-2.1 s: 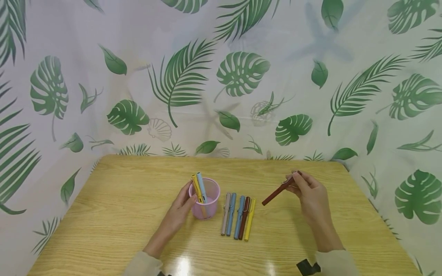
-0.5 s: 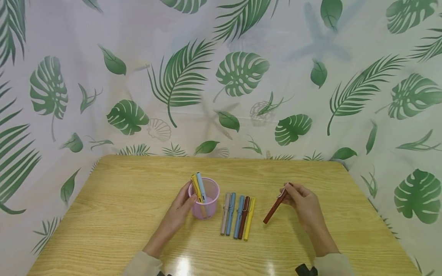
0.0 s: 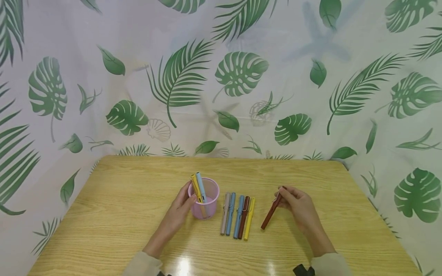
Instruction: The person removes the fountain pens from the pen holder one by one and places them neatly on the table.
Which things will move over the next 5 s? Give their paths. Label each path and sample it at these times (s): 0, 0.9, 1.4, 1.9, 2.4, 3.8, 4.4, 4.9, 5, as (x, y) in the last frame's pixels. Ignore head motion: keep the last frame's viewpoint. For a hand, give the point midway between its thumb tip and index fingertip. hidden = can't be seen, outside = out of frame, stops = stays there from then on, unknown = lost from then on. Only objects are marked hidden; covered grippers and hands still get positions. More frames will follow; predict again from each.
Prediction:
dark red fountain pen: (273, 208) (261, 219) (258, 221) (257, 220) (257, 216) stops
right hand: (280, 185) (271, 191) (267, 192) (264, 193) (266, 193) (231, 172) (212, 172) (206, 174) (207, 174)

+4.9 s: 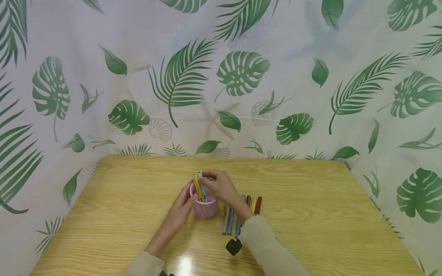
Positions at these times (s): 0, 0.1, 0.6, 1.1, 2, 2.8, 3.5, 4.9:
light blue fountain pen: (204, 191) (204, 191) (212, 190) (215, 187) (231, 180) (263, 183) (287, 194) (280, 211)
right hand: (208, 173) (208, 173) (218, 173) (228, 171) (249, 171) (276, 170) (299, 178) (286, 190)

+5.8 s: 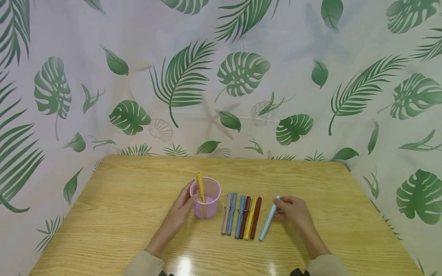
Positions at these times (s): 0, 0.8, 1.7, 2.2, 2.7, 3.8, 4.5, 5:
right hand: (278, 195) (271, 196) (273, 194) (271, 186) (261, 181) (227, 171) (214, 171) (207, 173)

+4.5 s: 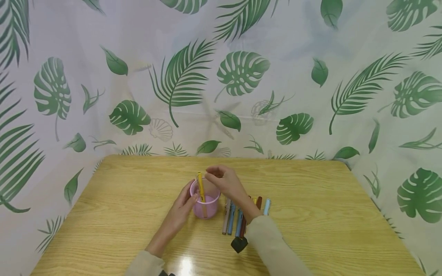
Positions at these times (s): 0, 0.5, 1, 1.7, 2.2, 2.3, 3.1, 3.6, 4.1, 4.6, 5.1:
yellow fountain pen: (202, 191) (202, 191) (206, 190) (212, 190) (215, 188) (216, 187) (225, 183) (231, 183) (240, 180) (263, 184) (282, 192)
right hand: (214, 170) (207, 172) (211, 175) (222, 172) (230, 172) (231, 173) (244, 174) (249, 174) (258, 172) (278, 171) (294, 176)

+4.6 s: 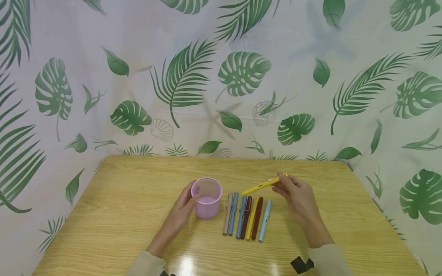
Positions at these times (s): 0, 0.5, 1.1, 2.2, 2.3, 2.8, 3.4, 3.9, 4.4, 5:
yellow fountain pen: (264, 185) (284, 193) (295, 201) (281, 219) (280, 220) (276, 221) (273, 223) stops
right hand: (279, 172) (295, 177) (303, 184) (287, 195) (286, 195) (283, 196) (279, 196) stops

